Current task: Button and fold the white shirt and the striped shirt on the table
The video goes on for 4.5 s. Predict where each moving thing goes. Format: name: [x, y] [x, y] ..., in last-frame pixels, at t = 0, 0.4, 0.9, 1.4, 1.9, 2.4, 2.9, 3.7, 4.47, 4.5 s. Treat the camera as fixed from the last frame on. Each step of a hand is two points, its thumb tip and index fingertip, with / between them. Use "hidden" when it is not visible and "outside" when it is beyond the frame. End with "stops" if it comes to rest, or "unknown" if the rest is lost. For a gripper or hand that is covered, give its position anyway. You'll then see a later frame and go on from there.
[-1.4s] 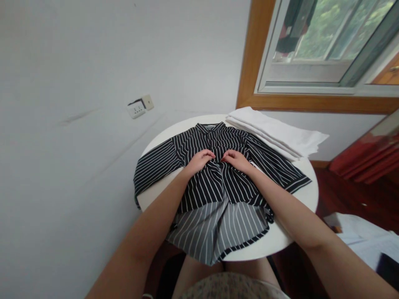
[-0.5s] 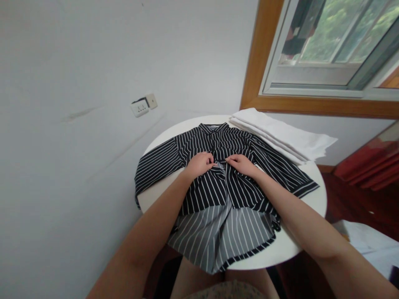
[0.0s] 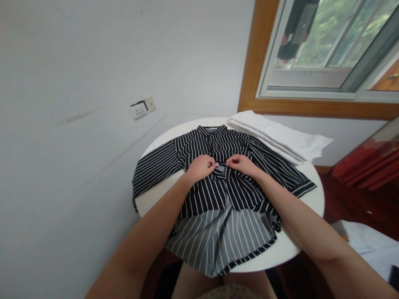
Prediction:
right hand: [227, 165]/[226, 166] [229, 155]/[227, 156] [224, 159]/[222, 160] [222, 162]/[219, 163] [226, 155]/[224, 157] [223, 160]/[221, 161] [225, 159]/[221, 161] [222, 163]/[220, 162] [222, 157]/[224, 164] [222, 157]/[225, 164]

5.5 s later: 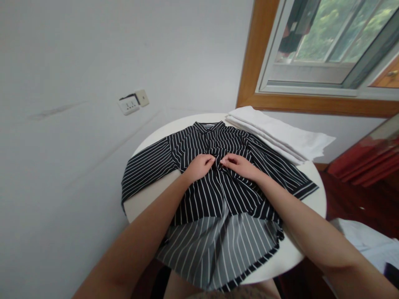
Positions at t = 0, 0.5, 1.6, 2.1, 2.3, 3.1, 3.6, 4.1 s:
left hand: [215, 160]/[215, 166] [216, 182]/[212, 172] [199, 159]/[203, 157] [211, 159]/[204, 159] [214, 164]/[206, 163] [217, 164]/[213, 168] [219, 167]/[217, 170] [219, 169]/[219, 172]
right hand: [222, 163]/[222, 165] [231, 168]/[232, 168] [233, 159]/[231, 157] [230, 159]/[228, 158] [222, 167]/[231, 175] [226, 166]/[225, 168] [225, 168]/[224, 169] [226, 170]/[223, 170]

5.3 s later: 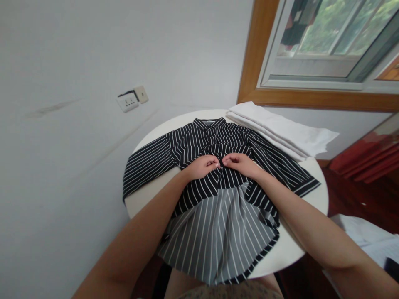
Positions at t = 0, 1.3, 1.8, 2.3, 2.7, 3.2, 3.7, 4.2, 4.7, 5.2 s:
black shirt with white stripes: [221, 179] [220, 179] [219, 179] [220, 180] [220, 180] [220, 180] [220, 179] [220, 177] [217, 171] [216, 164]
left hand: [219, 165]/[219, 168] [224, 170]/[219, 171] [219, 167]/[217, 169] [219, 167]/[213, 172] [219, 166]/[216, 170] [219, 165]/[217, 170] [217, 168]/[216, 171] [211, 161]/[207, 160] [205, 153]/[203, 155] [204, 150]/[204, 142]
right hand: [224, 164]/[222, 164] [220, 164]/[223, 169] [220, 162]/[221, 167] [220, 160]/[224, 169] [219, 161]/[225, 169] [220, 161]/[225, 170] [220, 160]/[224, 170] [228, 160]/[228, 160] [226, 164]/[223, 156] [224, 159]/[220, 153]

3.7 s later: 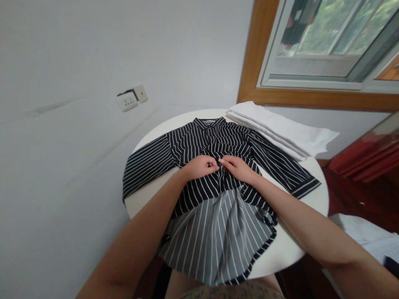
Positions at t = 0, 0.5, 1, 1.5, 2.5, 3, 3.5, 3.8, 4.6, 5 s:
black shirt with white stripes: [220, 179] [220, 177] [217, 171] [216, 163] [211, 160] [211, 162] [211, 163] [212, 166] [214, 181] [214, 185]
left hand: [217, 168]/[216, 171] [212, 161]/[207, 159] [205, 153]/[203, 155] [204, 150]/[204, 142] [189, 170]/[189, 161] [168, 177]/[168, 169] [159, 178]/[162, 175] [144, 182]/[156, 170] [167, 217]/[192, 202] [168, 190]/[169, 193]
right hand: [220, 160]/[225, 170] [228, 160]/[229, 159] [226, 164]/[223, 156] [224, 159]/[220, 153] [237, 168]/[236, 159] [243, 171]/[241, 170] [262, 168]/[260, 166] [279, 159]/[281, 152] [266, 204]/[241, 196] [265, 174]/[264, 180]

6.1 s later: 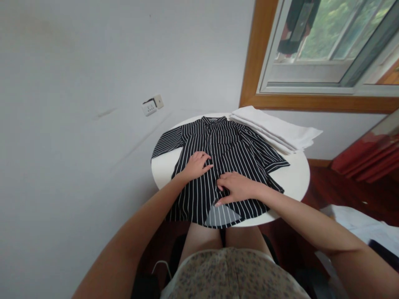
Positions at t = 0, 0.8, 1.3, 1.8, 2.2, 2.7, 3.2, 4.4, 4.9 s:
black shirt with white stripes: [218, 164] [217, 165] [220, 176] [220, 178] [223, 179] stops
left hand: [212, 166]/[210, 159] [211, 160]/[210, 153] [217, 183]/[216, 168] [203, 156]/[201, 149] [209, 176]/[204, 165] [212, 158]/[211, 151] [212, 159]/[210, 155] [214, 142]/[209, 138] [208, 135]/[204, 134]
right hand: [218, 205]/[223, 192] [221, 170]/[221, 168] [232, 189]/[229, 174] [225, 156]/[227, 148] [234, 173]/[236, 161] [230, 154]/[231, 148] [241, 159]/[239, 149] [228, 140]/[232, 136] [228, 140]/[235, 134]

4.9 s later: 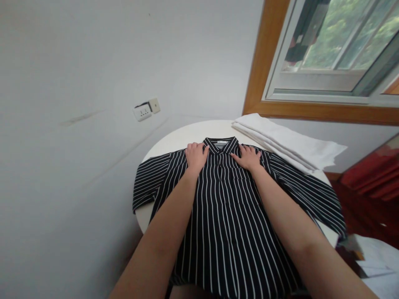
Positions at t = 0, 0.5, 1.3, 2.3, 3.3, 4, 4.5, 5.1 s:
left hand: [208, 147]/[203, 145] [208, 152]/[204, 147] [208, 149]/[203, 144] [197, 149]/[192, 145] [186, 151]/[182, 146] [203, 156]/[206, 151] [218, 174]/[219, 167] [213, 161]/[220, 154]

